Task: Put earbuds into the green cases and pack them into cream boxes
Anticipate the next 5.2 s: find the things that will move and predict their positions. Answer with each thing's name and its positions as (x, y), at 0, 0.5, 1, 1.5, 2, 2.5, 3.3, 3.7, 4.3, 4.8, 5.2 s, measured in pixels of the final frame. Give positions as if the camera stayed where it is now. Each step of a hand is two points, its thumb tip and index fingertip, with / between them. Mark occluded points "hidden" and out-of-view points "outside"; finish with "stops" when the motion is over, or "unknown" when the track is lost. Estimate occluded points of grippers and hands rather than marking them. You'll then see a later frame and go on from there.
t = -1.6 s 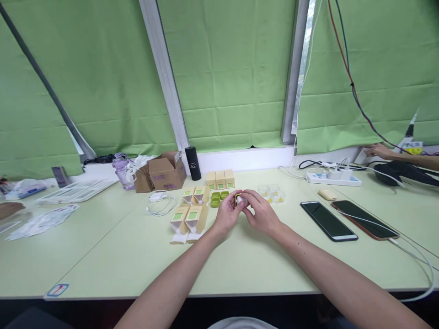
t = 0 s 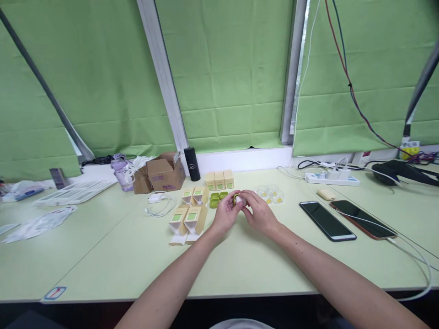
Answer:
green case with white insert: (237, 199) (239, 198) (242, 194) (241, 195) (239, 199) (237, 195) (236, 194) (232, 193) (225, 190) stops
clear plastic cover with yellow sticker: (278, 196) (278, 196) (278, 196) (278, 196) (278, 196) (278, 196) (278, 196) (278, 196) (278, 195) (271, 190) (236, 214)
left hand: (245, 201)/(242, 191) (243, 202)/(239, 190) (231, 192)/(232, 190) (230, 199)/(231, 192) (235, 205)/(241, 193) (238, 202)/(236, 190) (235, 193)/(236, 199) (229, 190)/(232, 199) (220, 186)/(227, 193) stops
right hand: (244, 205)/(236, 196) (245, 205)/(240, 192) (245, 200)/(246, 190) (246, 195)/(246, 192) (245, 194)/(244, 197) (248, 192)/(245, 198) (245, 196)/(243, 201) (247, 200)/(249, 203) (284, 198)/(281, 196) (271, 192)/(268, 191) (241, 221)/(235, 207)

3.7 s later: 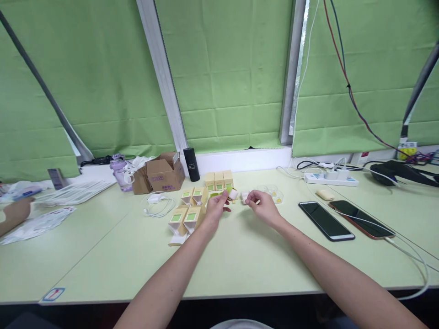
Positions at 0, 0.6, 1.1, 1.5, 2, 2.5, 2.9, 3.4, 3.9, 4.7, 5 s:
green case with white insert: (232, 194) (225, 190) (222, 189) (222, 190) (222, 190) (222, 190) (224, 191) (227, 192) (229, 192) (232, 194) (233, 194)
clear plastic cover with yellow sticker: (277, 197) (278, 196) (271, 190) (236, 214) (236, 215) (244, 201) (243, 199) (237, 201) stops
left hand: (228, 190)/(232, 199) (219, 187)/(226, 193) (216, 186)/(224, 193) (216, 186)/(224, 193) (216, 186)/(223, 193) (216, 186)/(223, 193) (218, 188)/(225, 195) (221, 188)/(226, 197) (224, 190)/(229, 197) (228, 191)/(232, 197) (230, 192)/(234, 198)
right hand: (247, 200)/(248, 203) (284, 198)/(280, 197) (270, 193)/(268, 191) (241, 221)/(234, 207) (238, 222)/(237, 211) (248, 199)/(240, 196) (249, 197)/(244, 194) (240, 206)/(245, 193) (238, 207)/(244, 192) (241, 202)/(244, 193) (241, 201)/(244, 193)

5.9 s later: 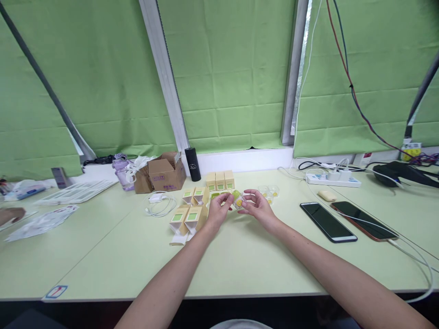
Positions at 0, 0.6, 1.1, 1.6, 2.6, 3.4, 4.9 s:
left hand: (235, 196)/(236, 200) (237, 198)/(237, 199) (236, 197)/(235, 196) (235, 196)/(234, 192) (242, 204)/(237, 192) (238, 202)/(235, 193) (242, 208)/(238, 192)
right hand: (242, 202)/(245, 193) (241, 207)/(242, 195) (241, 207)/(242, 194) (242, 204)/(244, 192) (244, 200)/(244, 192) (251, 196)/(248, 190) (240, 206)/(248, 187)

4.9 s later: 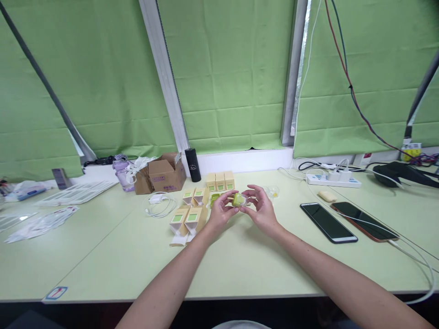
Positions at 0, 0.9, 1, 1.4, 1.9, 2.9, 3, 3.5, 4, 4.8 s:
green case with white insert: (238, 200) (237, 208) (237, 209) stops
clear plastic cover with yellow sticker: (241, 202) (238, 214) (238, 215) stops
cream box with green label: (194, 219) (194, 219) (194, 219) (194, 219) (194, 219) (194, 219) (194, 219) (193, 221) (194, 218) (230, 182)
left hand: (242, 209)/(238, 193) (240, 215)/(240, 204) (240, 216)/(240, 205) (240, 218)/(240, 208) (240, 219)/(240, 209) (212, 197)/(210, 196) (204, 201)/(201, 200) (206, 216)/(198, 211) (206, 219)/(201, 207) (231, 193)/(230, 180)
right hand: (240, 207)/(248, 188) (251, 205)/(249, 192) (250, 206)/(248, 193) (250, 206)/(247, 195) (250, 207)/(247, 196) (249, 202)/(248, 194) (249, 201)/(247, 194) (249, 202)/(247, 194) (249, 202)/(246, 194) (240, 202)/(239, 191)

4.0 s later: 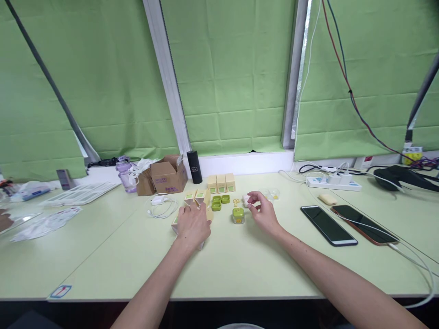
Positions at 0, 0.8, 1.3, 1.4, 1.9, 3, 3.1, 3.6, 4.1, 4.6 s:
cream box with green label: (197, 218) (231, 186) (247, 190) (248, 189) (243, 201) (234, 208) (231, 206) (222, 192) (227, 191) (232, 194)
left hand: (207, 221)/(202, 208) (232, 195)/(232, 182) (239, 204)/(239, 190) (236, 202)/(233, 187) (229, 204)/(229, 191) (237, 210)/(229, 195) (238, 210)/(228, 195) (231, 203)/(225, 194) (228, 198)/(225, 186) (230, 198)/(226, 187)

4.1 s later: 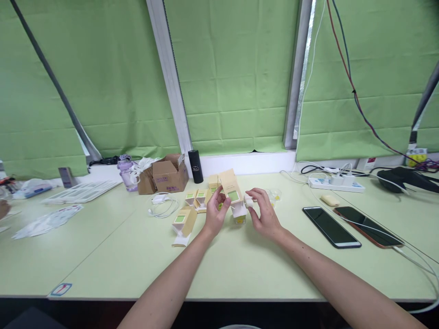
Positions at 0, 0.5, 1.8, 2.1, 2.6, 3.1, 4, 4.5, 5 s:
cream box with green label: (231, 190) (236, 194) (240, 200) stops
left hand: (230, 198)/(226, 186) (231, 198)/(227, 186) (237, 208)/(236, 193) (237, 206)/(236, 194) (236, 205)/(235, 195) (236, 205)/(236, 195) (238, 206)/(238, 193) (247, 218)/(239, 190) (241, 209)/(236, 191)

